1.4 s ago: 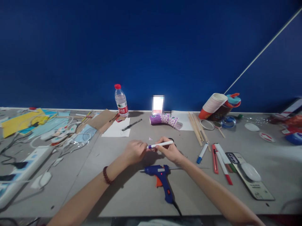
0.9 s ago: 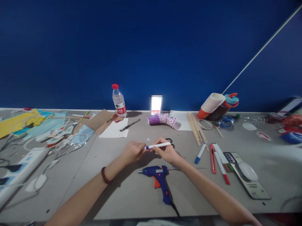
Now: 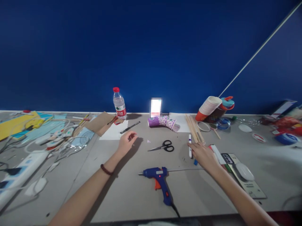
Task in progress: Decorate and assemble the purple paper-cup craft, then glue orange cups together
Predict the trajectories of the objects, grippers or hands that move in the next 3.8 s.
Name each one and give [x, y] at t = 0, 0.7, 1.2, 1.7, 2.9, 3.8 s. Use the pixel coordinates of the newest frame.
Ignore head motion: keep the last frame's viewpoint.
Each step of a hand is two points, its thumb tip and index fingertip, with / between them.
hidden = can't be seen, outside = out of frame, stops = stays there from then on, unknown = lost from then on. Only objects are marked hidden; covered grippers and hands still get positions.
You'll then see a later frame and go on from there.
white marker with purple cap: [190, 146] [184, 146] stops
purple paper-cup fish craft: [162, 122] [162, 122] [163, 122] [139, 132] [126, 129] [133, 133]
blue hot glue gun: [159, 176] [159, 176] [159, 176] [159, 176] [159, 176] [179, 165]
left hand: [137, 136]/[136, 135] [137, 138]/[138, 136] [137, 137]/[138, 136] [139, 140]/[142, 134] [122, 128]/[131, 126] [128, 129]/[139, 129]
right hand: [194, 149]/[188, 145] [178, 119]/[179, 118] [170, 124]/[173, 121] [148, 146]/[157, 132] [161, 187]/[167, 190] [171, 176]/[174, 176]

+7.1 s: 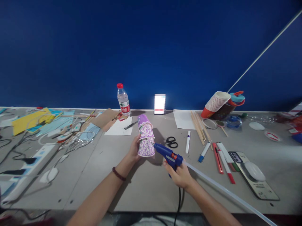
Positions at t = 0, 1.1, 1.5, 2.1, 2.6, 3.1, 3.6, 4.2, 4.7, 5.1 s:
purple paper-cup fish craft: [146, 136] [145, 135] [144, 134] [148, 139] [149, 141] [149, 142] [149, 142] [148, 139] [147, 139] [145, 137]
blue hot glue gun: [171, 157] [170, 157] [170, 156] [172, 158] [172, 159] [168, 161] [166, 163] [173, 157] stops
left hand: [142, 134]/[150, 135] [141, 133]/[149, 134] [140, 132]/[147, 132] [144, 132]/[153, 133] [144, 132]/[157, 136] [145, 133]/[159, 138] [145, 133]/[158, 138] [144, 132]/[155, 134] [143, 131]/[153, 133] [143, 131]/[150, 132]
right hand: [165, 162]/[164, 166] [163, 162]/[162, 164] [163, 162]/[161, 160] stops

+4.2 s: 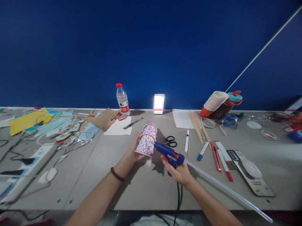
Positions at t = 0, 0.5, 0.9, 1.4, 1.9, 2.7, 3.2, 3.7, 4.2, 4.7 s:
purple paper-cup fish craft: [148, 139] [147, 138] [145, 137] [143, 135] [130, 127] [128, 126] stops
blue hot glue gun: [172, 156] [171, 156] [170, 156] [168, 155] [170, 151] [164, 175] [162, 176] stops
left hand: [143, 131]/[154, 134] [143, 131]/[152, 132] [143, 130]/[150, 132] [142, 131]/[146, 131] [125, 123]/[131, 122] [123, 124]/[127, 120] stops
right hand: [163, 161]/[161, 159] [162, 162]/[161, 160] [162, 162]/[161, 159] [163, 161]/[161, 157] [165, 154]/[167, 165] [164, 179]/[169, 187] [161, 181]/[168, 186] [158, 149]/[162, 153] [152, 137]/[150, 136] [154, 137]/[151, 138]

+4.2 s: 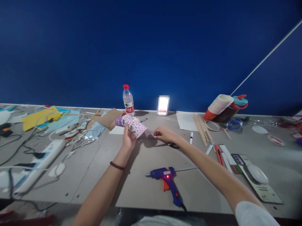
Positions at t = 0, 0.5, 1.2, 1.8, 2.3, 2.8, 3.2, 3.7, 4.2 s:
purple paper-cup fish craft: [133, 125] [134, 125] [138, 126] [142, 128] [141, 128] [142, 128] [144, 128] stops
small paper fin piece: [155, 137] [156, 137] [163, 127] [160, 126] [167, 137] [192, 173] [159, 127] stops
left hand: [127, 123]/[133, 120] [129, 124]/[134, 120] [136, 125]/[141, 122] [143, 130]/[143, 125] [141, 129]/[141, 125] [142, 129]/[141, 126] [145, 131]/[144, 127] stops
right hand: [156, 138]/[154, 137] [158, 138]/[155, 138] [163, 124]/[162, 122] [161, 128]/[159, 127] unknown

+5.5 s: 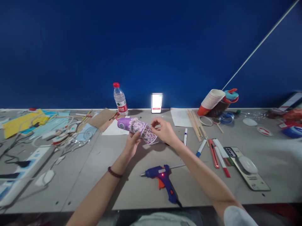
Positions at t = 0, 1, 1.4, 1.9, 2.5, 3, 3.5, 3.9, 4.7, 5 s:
right hand: [151, 127]/[151, 126] [152, 128]/[152, 126] [152, 128]/[152, 126] [152, 129]/[152, 127] [152, 129]/[151, 128] [152, 129]/[151, 129] [152, 130]/[151, 128] [152, 127]/[151, 128] [153, 129]/[152, 132] [153, 130]/[152, 132]

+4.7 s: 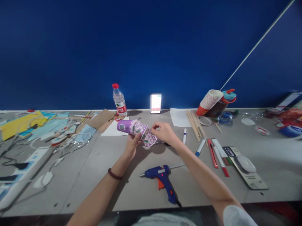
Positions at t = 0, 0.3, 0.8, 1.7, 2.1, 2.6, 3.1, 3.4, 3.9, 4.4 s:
right hand: [152, 130]/[151, 132] [152, 130]/[152, 132] [151, 130]/[151, 132] [152, 130]/[151, 132] [151, 130]/[151, 132] [152, 129]/[150, 130] [152, 129]/[151, 131] [151, 130]/[151, 132] [149, 130]/[150, 124] [149, 133]/[145, 125]

